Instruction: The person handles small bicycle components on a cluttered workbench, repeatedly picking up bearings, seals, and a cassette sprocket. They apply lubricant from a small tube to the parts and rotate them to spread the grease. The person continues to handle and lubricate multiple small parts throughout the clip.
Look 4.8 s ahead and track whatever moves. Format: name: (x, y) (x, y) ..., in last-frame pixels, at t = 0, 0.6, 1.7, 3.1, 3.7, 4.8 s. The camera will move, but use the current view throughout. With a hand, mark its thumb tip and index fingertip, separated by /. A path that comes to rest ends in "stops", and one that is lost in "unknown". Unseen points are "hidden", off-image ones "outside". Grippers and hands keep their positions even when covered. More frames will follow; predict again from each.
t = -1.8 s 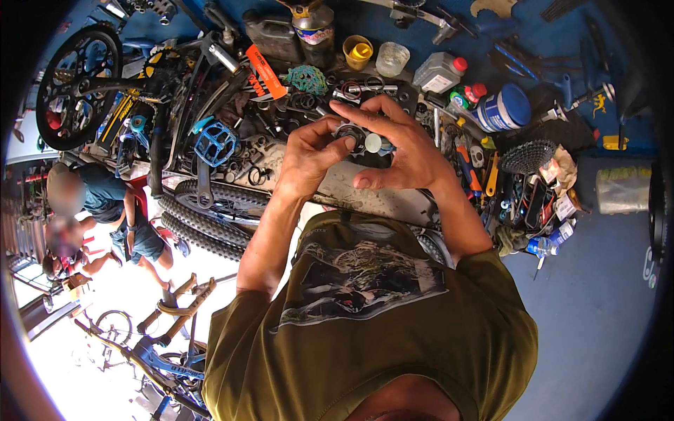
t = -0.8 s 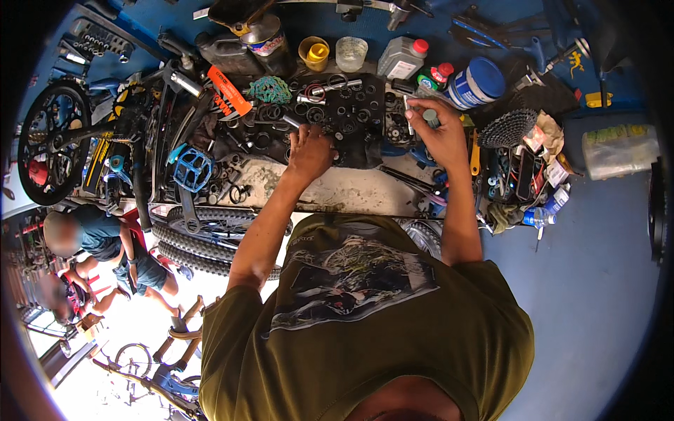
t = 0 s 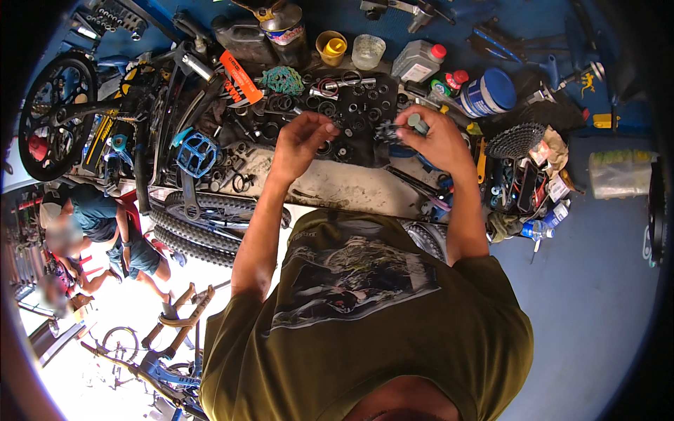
small blue grease gun with pale green plunger: (417, 124) (418, 122) (395, 134) (402, 123) (399, 123) (384, 84)
black toothed derailleur pulley wheel: (386, 133) (321, 139) (333, 148) (326, 126) (331, 135) (298, 138)
left hand: (330, 129)/(331, 127) (300, 151)/(319, 111) (305, 152)/(338, 117) (302, 138)/(323, 104) (311, 147)/(330, 103) (281, 145)/(285, 134)
right hand: (401, 137)/(403, 126) (481, 94)/(413, 117) (493, 100)/(418, 150) (489, 95)/(421, 128) (477, 100)/(405, 134) (367, 93)/(369, 83)

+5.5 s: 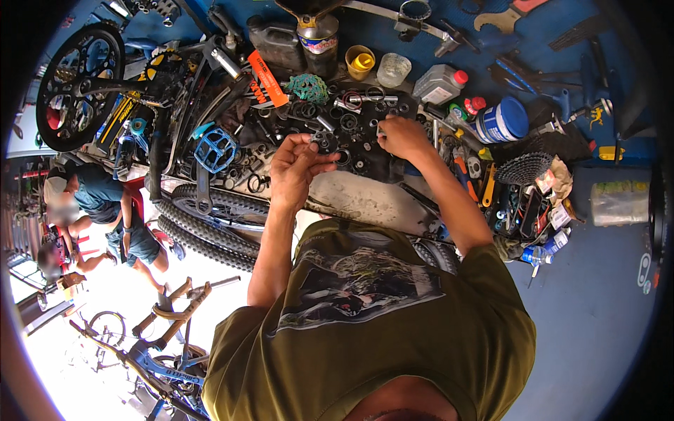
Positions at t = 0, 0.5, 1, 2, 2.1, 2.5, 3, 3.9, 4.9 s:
small blue grease gun with pale green plunger: (381, 132) (359, 155) (374, 133) (376, 128) (377, 129) (369, 140) (387, 132) (373, 163) (381, 140)
left hand: (311, 146)/(310, 138) (327, 142)/(324, 134) (326, 146)/(320, 134) (318, 137)/(318, 133) (319, 136)/(319, 132) (326, 139)/(320, 130) (314, 142)/(316, 123) (319, 146)/(307, 130) (326, 143)/(318, 136)
right hand: (381, 137)/(382, 132) (358, 151)/(348, 139) (346, 140)/(347, 124) (346, 133)/(346, 130) (347, 135)/(348, 131) (345, 145)/(350, 139) (351, 138)/(352, 136) (344, 154)/(350, 142) (349, 142)/(353, 136)

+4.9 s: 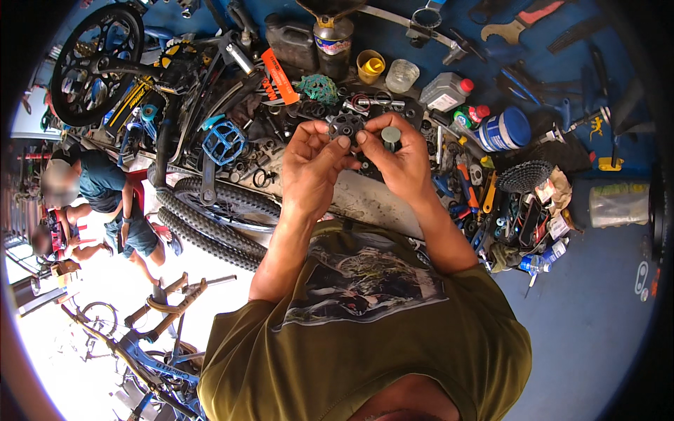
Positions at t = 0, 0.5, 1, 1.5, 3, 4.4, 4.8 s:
small blue grease gun with pale green plunger: (391, 138) (392, 147) hidden hidden (367, 130) (385, 130) (442, 117)
black toothed derailleur pulley wheel: (347, 129) (350, 124) (332, 137) (334, 134) (336, 126) (338, 130) (318, 130)
left hand: (338, 137)/(331, 130) (329, 126)/(347, 124) (322, 138)/(328, 136) (322, 137)/(328, 135) (333, 138)/(335, 137) (335, 136)/(337, 135) (317, 132)/(318, 129)
right hand: (360, 138)/(365, 132) (376, 135)/(370, 120) (389, 142)/(390, 140) (387, 139)/(391, 136) (344, 135)/(350, 129) (364, 129)/(365, 127) (424, 114)/(425, 109)

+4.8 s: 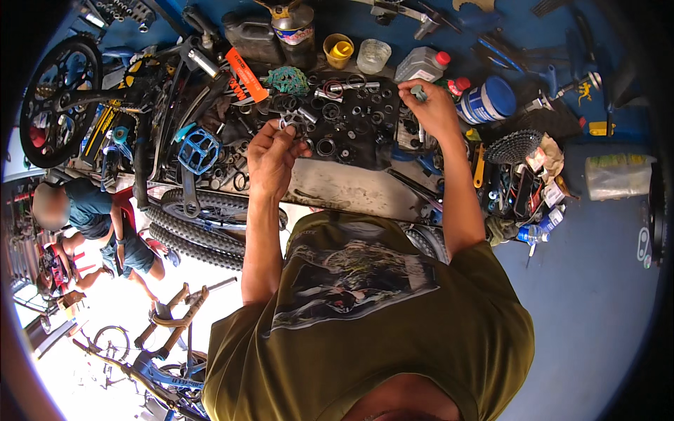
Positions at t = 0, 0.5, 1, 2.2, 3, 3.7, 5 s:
small blue grease gun with pale green plunger: (419, 94) (390, 102) (354, 115) (361, 114) (364, 114) (363, 155) (379, 146)
black toothed derailleur pulley wheel: (289, 125) (300, 123) (307, 123) (298, 135) (312, 151) (321, 155) (317, 128)
left hand: (288, 128)/(289, 124) (295, 133)/(295, 125) (305, 134)/(301, 123) (306, 141)/(302, 134) (317, 155)/(312, 142) (311, 159)/(306, 149) (316, 131)/(315, 124)
right hand: (400, 93)/(400, 87) (352, 132)/(354, 132) (333, 123)/(336, 116) (349, 121)/(353, 114) (342, 123)/(343, 118) (342, 167)/(332, 149) (353, 198)/(332, 113)

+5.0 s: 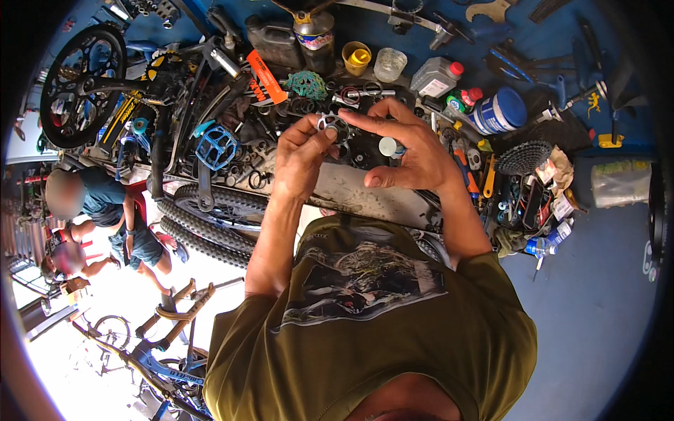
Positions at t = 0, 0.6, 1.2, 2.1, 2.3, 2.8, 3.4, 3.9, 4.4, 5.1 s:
small blue grease gun with pale green plunger: (392, 148) (494, 141) (492, 144) (435, 119) (438, 117) hidden hidden hidden hidden (389, 168)
black toothed derailleur pulley wheel: (334, 129) (339, 126) (348, 139) (361, 158) (361, 158) (361, 158) (361, 158) (361, 158) hidden hidden
left hand: (332, 132)/(332, 126) (347, 127)/(344, 122) (374, 154)/(375, 140) (352, 157)/(349, 150) (352, 156)/(350, 149) (354, 154)/(352, 147) (353, 155)/(352, 148) (356, 155)/(356, 148) (361, 156)/(360, 147) (347, 157)/(356, 157)
right hand: (366, 196)/(349, 116) (479, 129)/(467, 115) (475, 127)/(474, 123) (431, 125)/(428, 115) (430, 123)/(429, 115) (422, 126)/(430, 122) (421, 126)/(429, 123) (419, 125)/(427, 122) (422, 129)/(433, 123) (368, 170)/(376, 150)

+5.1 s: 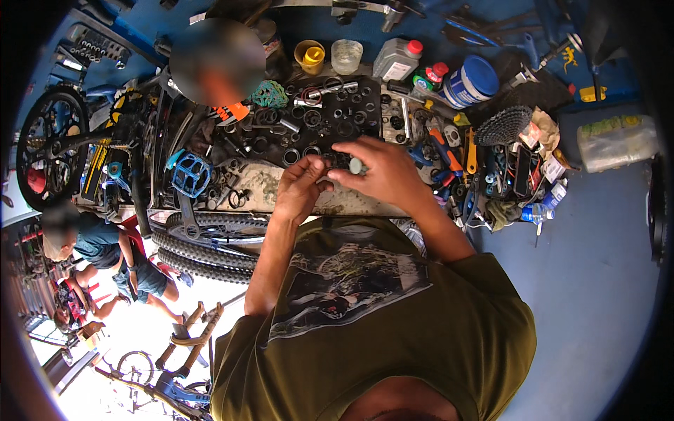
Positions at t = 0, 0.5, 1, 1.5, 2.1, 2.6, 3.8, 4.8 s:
small blue grease gun with pale green plunger: (358, 166) (398, 157) (387, 154) (396, 149) (374, 164) (392, 151) (406, 115) (352, 141)
open steel ball bearing: (327, 165) (322, 154) (326, 154) (334, 159) (334, 158) (336, 158) (317, 151) (319, 157)
gray bearing seal ring: hidden hidden hidden hidden hidden hidden (368, 117) (317, 152)
left hand: (316, 162)/(325, 159) (306, 165)/(318, 158) (312, 166)/(321, 158) (316, 165)/(330, 159) (319, 166)/(327, 159) (320, 165)/(332, 161) (304, 157)/(311, 151) (307, 159)/(310, 152)
right hand: (337, 172)/(342, 150) (487, 118)/(420, 138) (450, 125)/(396, 138) (460, 122)/(399, 131) (443, 136)/(384, 156) (462, 118)/(402, 115) (377, 118)/(379, 119) (324, 154)/(332, 154)

